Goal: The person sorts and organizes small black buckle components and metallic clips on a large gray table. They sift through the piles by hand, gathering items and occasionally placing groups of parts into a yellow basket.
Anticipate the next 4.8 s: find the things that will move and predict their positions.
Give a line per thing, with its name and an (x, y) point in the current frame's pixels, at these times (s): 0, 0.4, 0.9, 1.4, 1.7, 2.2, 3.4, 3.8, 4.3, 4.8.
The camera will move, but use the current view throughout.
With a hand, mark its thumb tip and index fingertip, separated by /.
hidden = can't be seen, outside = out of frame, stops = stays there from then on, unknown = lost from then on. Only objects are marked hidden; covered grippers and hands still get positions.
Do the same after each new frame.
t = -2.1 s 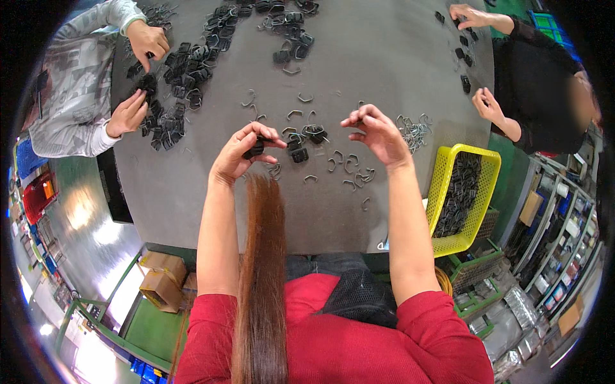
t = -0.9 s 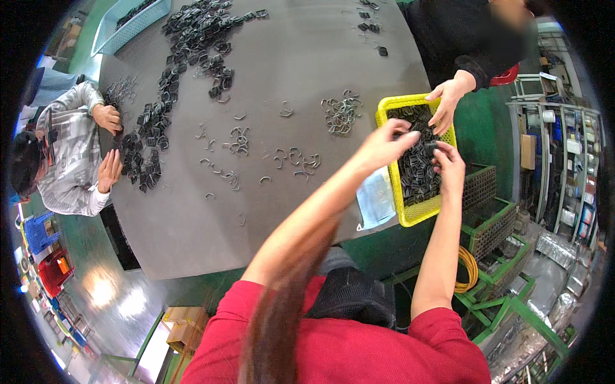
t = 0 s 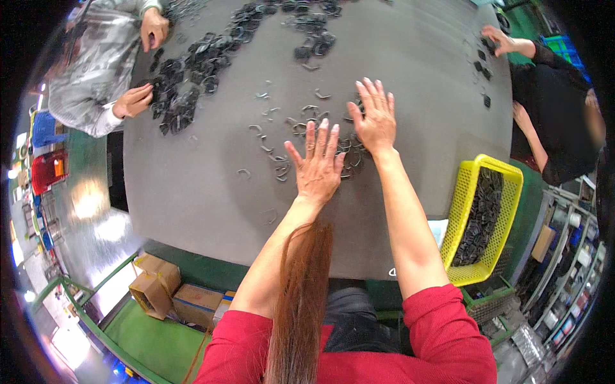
bunch of metal clips: (341, 146) (262, 157) (228, 160) (165, 187) (159, 181) (126, 165) hidden hidden hidden hidden
pile of black buckles and clips: outside outside outside outside outside outside outside outside (315, 3) (316, 105)
left hand: (340, 156)/(335, 129) (244, 208)/(219, 196) (215, 165)/(201, 148) (294, 223)/(299, 203) (197, 166)/(192, 149) (133, 170)/(129, 160) outside outside outside (297, 123)/(316, 105)
right hand: (349, 105)/(361, 83) (230, 150)/(223, 129) (259, 140)/(265, 117) (186, 161)/(180, 142) (304, 163)/(305, 148) (263, 231)/(271, 219) (391, 26)/(405, 18) outside outside (335, 125)/(336, 105)

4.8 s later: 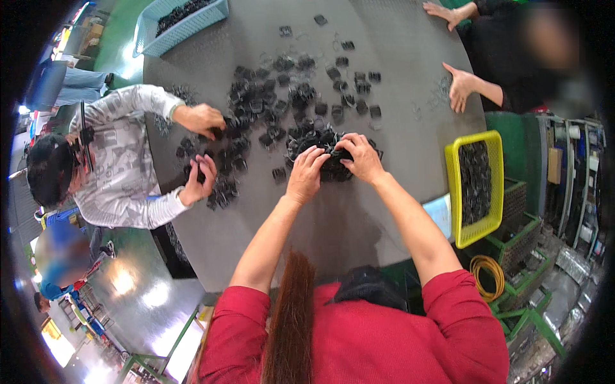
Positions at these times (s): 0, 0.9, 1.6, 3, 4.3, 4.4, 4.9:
handful of black buckles: hidden hidden (361, 181) (364, 153) (357, 188) (369, 187) (369, 191)
handful of black buckles: hidden hidden hidden (410, 173) (408, 191) (404, 191) (409, 186)
left hand: (318, 170)/(327, 154) (331, 234)/(339, 227) (365, 184)/(364, 176) (369, 159)/(367, 144) (372, 173)/(365, 185) (385, 188)/(374, 187) (382, 193)/(375, 187)
right hand: (344, 162)/(341, 148) (359, 212)/(359, 204) (400, 209)/(400, 204) (402, 175)/(406, 173) (407, 189)/(411, 191) (401, 193)/(407, 193) (407, 188)/(412, 187)

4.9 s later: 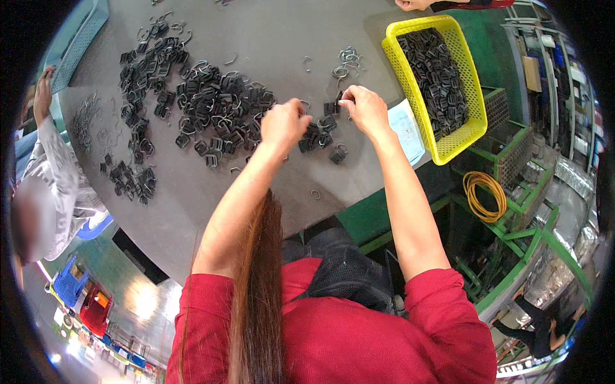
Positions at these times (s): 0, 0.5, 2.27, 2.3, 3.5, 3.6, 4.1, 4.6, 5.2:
handful of black buckles: (293, 121) (277, 120) (301, 144) (298, 143) hidden hidden hidden hidden hidden
handful of black buckles: (344, 100) (347, 108) (332, 153) (336, 150) hidden hidden hidden hidden hidden
handful of black buckles: hidden hidden hidden hidden (267, 111) (267, 114) (287, 110) (317, 126) (252, 145)
handful of black buckles: hidden hidden hidden hidden (262, 153) (244, 167) (221, 176) (244, 155) (206, 140)
left hand: (311, 118)/(300, 114) (290, 115)/(284, 113) (305, 148)/(297, 134) (304, 147)/(298, 136) (266, 150)/(268, 145) (250, 159)/(243, 152) (211, 157)/(221, 154) (242, 147)/(252, 151) (211, 140)/(201, 142)
right hand: (342, 103)/(349, 100) (338, 114)/(352, 106) (331, 156)/(339, 149) (330, 155)/(338, 147) (263, 122)/(278, 102) (261, 125)/(273, 106) (280, 118)/(290, 105) (303, 113)/(303, 116) (234, 143)/(241, 141)

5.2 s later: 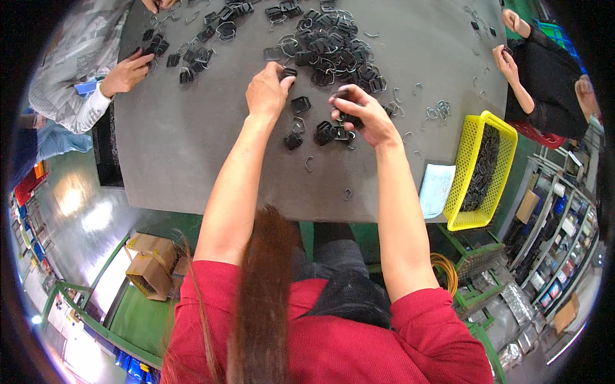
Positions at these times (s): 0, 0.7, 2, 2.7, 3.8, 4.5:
handful of black buckles: (348, 112) (381, 129) (477, 191) hidden hidden hidden
handful of black buckles: (286, 74) (309, 132) (463, 162) hidden hidden hidden
handful of black buckles: hidden hidden hidden (373, 109) (411, 135) (333, 131)
handful of black buckles: hidden hidden hidden (390, 146) (427, 159) (379, 148)
left hand: (292, 77)/(278, 72) (329, 135)/(312, 119) (468, 172)/(458, 159) (379, 112)/(372, 101) (431, 128)/(423, 132) (351, 114)/(344, 120)
right hand: (336, 97)/(338, 100) (371, 110)/(368, 110) (480, 179)/(479, 179) (388, 151)/(395, 144) (424, 157)/(435, 159) (377, 151)/(389, 145)

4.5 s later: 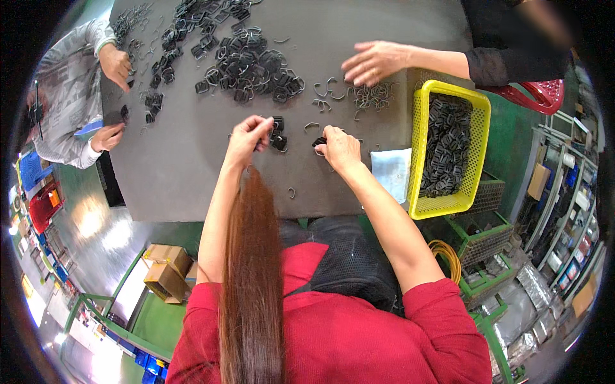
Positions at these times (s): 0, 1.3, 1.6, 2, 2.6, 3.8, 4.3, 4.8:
handful of black buckles: (259, 140) (214, 162) (234, 161) (234, 159) (417, 140) hidden hidden hidden
handful of black buckles: (320, 144) (335, 133) (340, 132) (321, 111) (452, 165) hidden hidden hidden
handful of black buckles: hidden hidden hidden hidden hidden (283, 59) (229, 18) (248, 61)
handful of black buckles: hidden hidden hidden hidden hidden (229, 60) (208, 29) (213, 26)
left hand: (271, 122)/(270, 127) (225, 147)/(214, 149) (236, 157)/(228, 158) (239, 165)/(225, 160) (425, 153)/(419, 137) (225, 67)/(228, 61) (215, 27)/(204, 27) (212, 27)/(218, 29)
right hand: (319, 146)/(330, 139) (329, 133)/(331, 123) (329, 120)/(331, 121) (317, 116)/(328, 111) (448, 158)/(450, 156) (280, 54)/(283, 49) (227, 22)/(238, 12) (246, 61)/(254, 52)

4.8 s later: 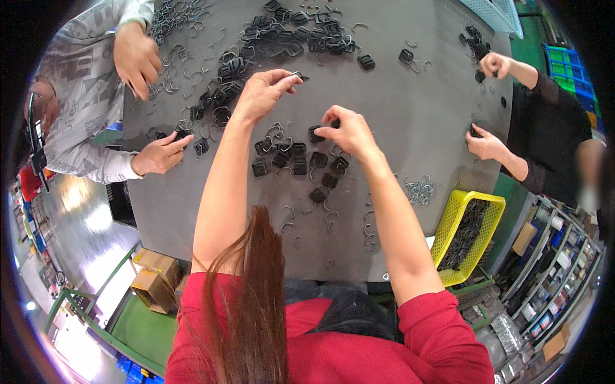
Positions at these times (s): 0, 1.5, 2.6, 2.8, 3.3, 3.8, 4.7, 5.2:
handful of black buckles: (322, 131) (335, 115) (284, 155) (285, 155) (366, 196) (464, 257) hidden hidden
handful of black buckles: (296, 77) (249, 170) (260, 167) (267, 165) (274, 169) (345, 178) (307, 188) (321, 166)
black buckles: hidden hidden hidden hidden hidden hidden (344, 153) (378, 177)
left hand: (295, 79)/(299, 82) (249, 148)/(259, 146) (258, 162)/(251, 155) (274, 169)/(261, 164) (287, 167)/(284, 167) (362, 183)/(352, 175) (316, 191)/(308, 180) (329, 166)/(316, 159)
right hand: (321, 132)/(329, 122) (321, 96)/(319, 103) (281, 163)/(296, 144) (286, 165)/(298, 146) (353, 191)/(363, 184) (461, 250)/(467, 251) (339, 158)/(352, 153) (379, 175)/(374, 167)

